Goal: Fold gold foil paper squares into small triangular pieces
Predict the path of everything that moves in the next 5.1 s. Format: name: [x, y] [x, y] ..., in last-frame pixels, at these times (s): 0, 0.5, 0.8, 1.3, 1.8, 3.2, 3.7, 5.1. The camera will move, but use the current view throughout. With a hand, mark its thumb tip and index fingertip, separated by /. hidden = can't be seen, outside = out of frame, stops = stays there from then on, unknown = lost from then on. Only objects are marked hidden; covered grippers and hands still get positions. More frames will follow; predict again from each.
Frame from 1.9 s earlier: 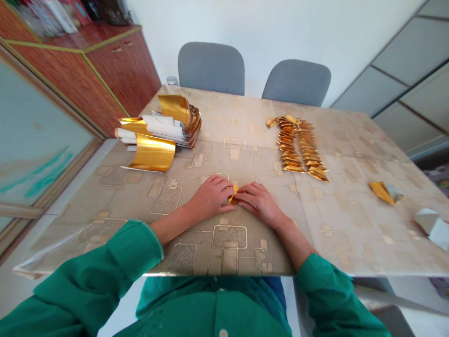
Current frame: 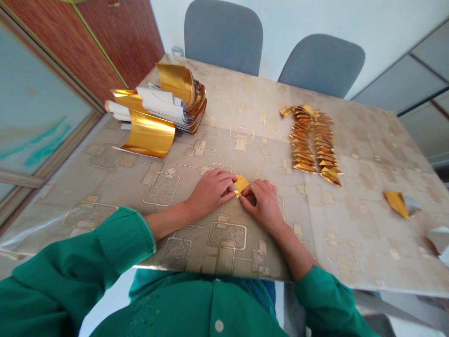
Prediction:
left hand: [235, 193]/[231, 193] [235, 194]/[233, 191] [236, 193]/[234, 193] [233, 192]/[233, 193] [231, 193]/[232, 193] [229, 203]/[235, 200] [224, 202]/[229, 199] [232, 198]/[232, 195]
right hand: [242, 195]/[245, 197] [241, 199]/[239, 197] [244, 209]/[236, 201] [247, 207]/[238, 202] [247, 207]/[238, 202] [248, 203]/[241, 201] [247, 205]/[240, 203] [238, 202]/[235, 201]

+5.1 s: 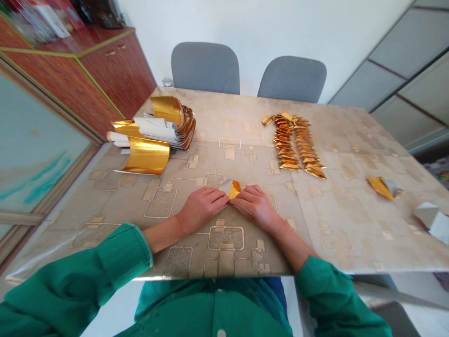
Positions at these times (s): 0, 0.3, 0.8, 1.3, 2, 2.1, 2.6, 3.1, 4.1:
left hand: [226, 203]/[226, 200] [225, 201]/[229, 200] [225, 212]/[231, 206] [226, 213]/[232, 205] [228, 219]/[233, 206] [228, 219]/[234, 206] [227, 219]/[235, 205] [227, 219]/[234, 207] [229, 209]/[235, 208]
right hand: [233, 205]/[230, 205] [239, 202]/[236, 203] [238, 203]/[236, 203] [238, 199]/[242, 202] [239, 198]/[242, 202] [239, 198]/[242, 202] [245, 196]/[247, 191] [248, 192]/[251, 188] [243, 193]/[241, 190]

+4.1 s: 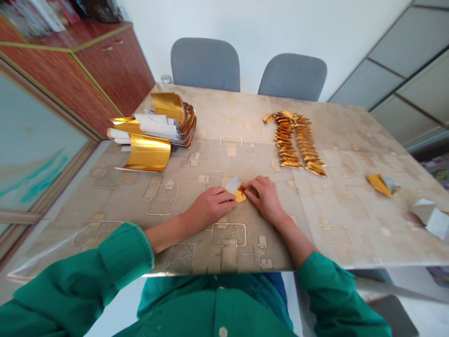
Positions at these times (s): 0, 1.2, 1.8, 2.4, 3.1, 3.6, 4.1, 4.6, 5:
folded gold foil paper piece: [238, 191] [237, 194] [237, 193] [234, 195] [233, 196] [235, 195] [230, 196] stops
left hand: [231, 206]/[237, 205] [235, 202]/[238, 189] [235, 201]/[234, 194] [228, 213]/[233, 207] [223, 214]/[227, 207] [227, 202]/[223, 205] [223, 202]/[223, 201] [224, 202]/[222, 203] [221, 198]/[219, 199]
right hand: [245, 190]/[243, 188] [244, 194]/[241, 186] [244, 196]/[240, 195] [238, 202]/[242, 201] [240, 202]/[242, 203] [249, 197]/[241, 197] [239, 198]/[237, 198] [237, 199]/[236, 200] [236, 194]/[235, 195]

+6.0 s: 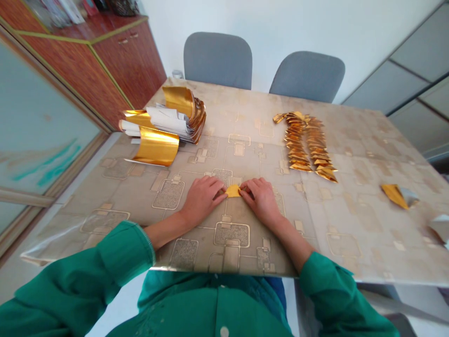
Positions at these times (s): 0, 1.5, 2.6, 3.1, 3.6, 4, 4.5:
left hand: [227, 194]/[223, 193] [217, 203]/[228, 201] [229, 195]/[231, 196] [229, 191]/[232, 190] [226, 189]/[232, 188] [226, 187]/[230, 181] [228, 190]/[228, 196]

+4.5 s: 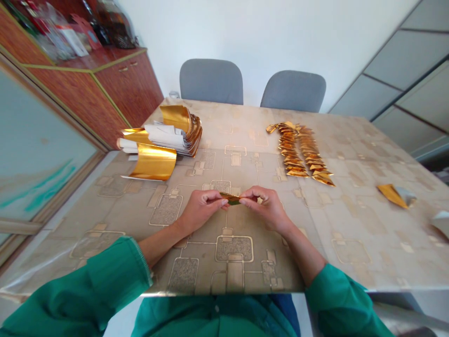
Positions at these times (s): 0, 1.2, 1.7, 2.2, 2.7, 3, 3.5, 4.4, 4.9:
left hand: [227, 200]/[227, 207] [231, 204]/[225, 200] [230, 208]/[232, 195] [229, 201]/[230, 193] [227, 201]/[225, 196] [229, 202]/[227, 198] [228, 199]/[227, 196] [225, 197]/[222, 197] [227, 199]/[222, 197]
right hand: [241, 200]/[241, 202] [233, 200]/[233, 196] [236, 203]/[230, 198] [236, 196]/[235, 197] [234, 199]/[233, 199] [235, 201]/[234, 198] [235, 200]/[235, 199] [237, 199]/[235, 195] [241, 198]/[238, 197]

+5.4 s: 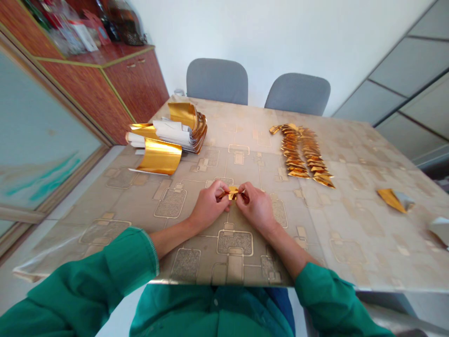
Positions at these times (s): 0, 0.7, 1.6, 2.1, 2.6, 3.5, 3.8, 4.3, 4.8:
folded gold foil paper piece: [233, 193] [232, 194] [232, 193] [271, 179] [326, 187] [330, 187] [327, 187] [329, 188] [334, 187]
left hand: [230, 199]/[229, 194] [226, 194]/[225, 191] [229, 192]/[226, 193] [231, 193]/[230, 185] [231, 193]/[231, 189] [231, 195]/[233, 195] [228, 194]/[230, 193] [194, 154]/[202, 153] [167, 110]/[161, 115]
right hand: [240, 195]/[239, 194] [240, 197]/[237, 195] [238, 194]/[237, 192] [280, 181]/[280, 183] [336, 192]/[336, 191] [336, 195]/[334, 191] [333, 195]/[331, 192] [331, 194]/[330, 194] [290, 173]/[285, 176]

